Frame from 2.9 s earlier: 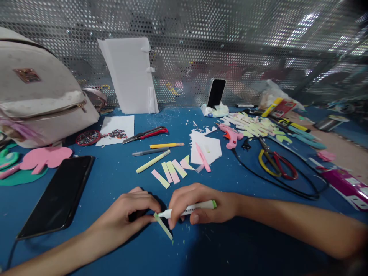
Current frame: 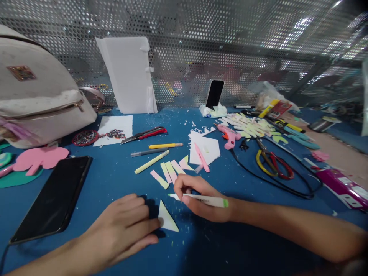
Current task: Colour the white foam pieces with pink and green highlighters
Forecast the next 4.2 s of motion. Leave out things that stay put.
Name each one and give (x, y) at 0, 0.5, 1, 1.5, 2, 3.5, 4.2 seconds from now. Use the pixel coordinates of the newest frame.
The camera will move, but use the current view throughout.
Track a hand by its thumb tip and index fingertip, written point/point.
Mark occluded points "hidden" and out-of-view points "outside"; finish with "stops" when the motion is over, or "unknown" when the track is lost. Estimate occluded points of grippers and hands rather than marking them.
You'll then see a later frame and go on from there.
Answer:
white highlighter with green end: (199, 199) (184, 194) (183, 195) (184, 197) (187, 201) (184, 198) (188, 203)
left hand: (155, 236)/(163, 226) (154, 232)/(165, 221) (154, 225)/(161, 223) stops
right hand: (181, 198)/(182, 201) (165, 191)/(176, 196) (165, 192)/(176, 196) (167, 195)/(179, 197) (168, 202)/(183, 201) (167, 200)/(170, 201) (168, 205)/(184, 211)

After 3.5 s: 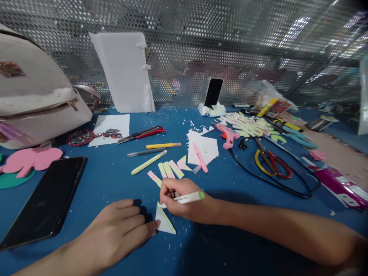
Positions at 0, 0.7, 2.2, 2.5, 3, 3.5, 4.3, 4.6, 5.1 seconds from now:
white highlighter with green end: (182, 200) (186, 205) (180, 200) (181, 200) (186, 207) (187, 212) (187, 197) (192, 201) (193, 221)
right hand: (164, 202)/(167, 203) (165, 207)/(181, 213) (160, 200)/(172, 204) (161, 200)/(172, 205) (164, 208)/(181, 217) (166, 213)/(183, 223) (163, 200)/(170, 205) (167, 201)/(168, 210) (170, 224)/(189, 218)

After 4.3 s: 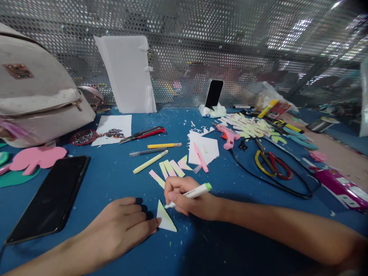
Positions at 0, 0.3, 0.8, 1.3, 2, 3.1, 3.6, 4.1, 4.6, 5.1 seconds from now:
white highlighter with green end: (188, 195) (192, 199) (194, 219) (191, 215) (191, 213) (187, 203) (187, 202) (187, 200) (186, 202) (190, 195)
right hand: (165, 198)/(172, 203) (168, 198)/(170, 208) (171, 221)/(190, 216) (170, 222)/(189, 214) (168, 222)/(190, 214) (165, 205)/(180, 208) (164, 207)/(184, 209) (164, 204)/(184, 205) (163, 206)/(183, 209) (167, 196)/(175, 205)

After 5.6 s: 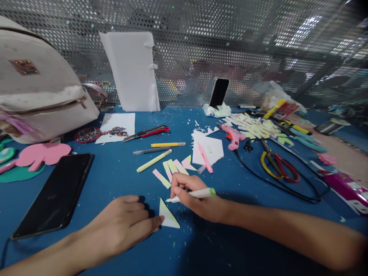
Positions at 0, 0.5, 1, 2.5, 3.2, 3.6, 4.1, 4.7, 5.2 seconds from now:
white highlighter with green end: (191, 195) (188, 199) (188, 201) (189, 203) (186, 200) (187, 200) (186, 198) (188, 196) (190, 199)
right hand: (174, 190)/(175, 199) (171, 194)/(180, 199) (171, 197)/(180, 201) (171, 201)/(179, 204) (168, 201)/(171, 202) (169, 199)/(177, 204) (169, 197)/(175, 204) (171, 193)/(180, 206) (171, 195)/(182, 211)

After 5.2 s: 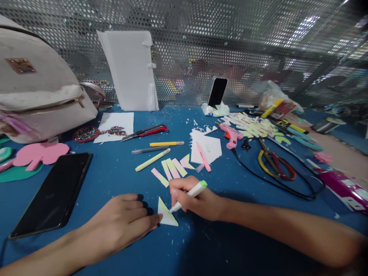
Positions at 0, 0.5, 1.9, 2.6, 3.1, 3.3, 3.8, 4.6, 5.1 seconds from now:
right hand: (170, 193)/(180, 208) (171, 197)/(185, 214) (166, 195)/(172, 200) (168, 195)/(177, 208) (169, 192)/(174, 202) (169, 192)/(178, 209) (168, 191)/(174, 204) (171, 195)/(180, 214) (170, 198)/(184, 217)

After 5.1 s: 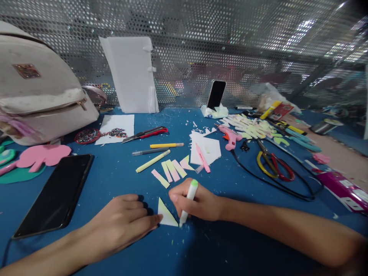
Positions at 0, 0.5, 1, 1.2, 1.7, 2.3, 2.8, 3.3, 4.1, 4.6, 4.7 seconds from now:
white highlighter with green end: (189, 202) (193, 192) (185, 197) (196, 177) (224, 137) (214, 148) (189, 155) (166, 164) (160, 193) (161, 200) (162, 201)
translucent highlighter cap: (206, 150) (206, 150) (206, 150) (206, 150) (206, 150) (207, 148) (178, 168) (136, 185) (134, 200) hidden hidden
left hand: (155, 222)/(162, 221) (152, 223)/(162, 220) (150, 226)/(159, 222) (150, 226)/(160, 222) (150, 230)/(159, 224) (147, 219)/(161, 220) (146, 196)/(152, 192) (141, 187)/(139, 200) (135, 203)/(137, 207) (136, 209)/(131, 216) (135, 210)/(131, 217)
right hand: (170, 198)/(184, 217) (178, 186)/(175, 195) (183, 191)/(173, 189) (201, 176)/(191, 171) (218, 140)/(213, 140) (211, 156)/(209, 151) (181, 167)/(181, 162) (146, 165)/(156, 177) (136, 198)/(150, 212) (139, 200)/(153, 217) (140, 198)/(154, 214)

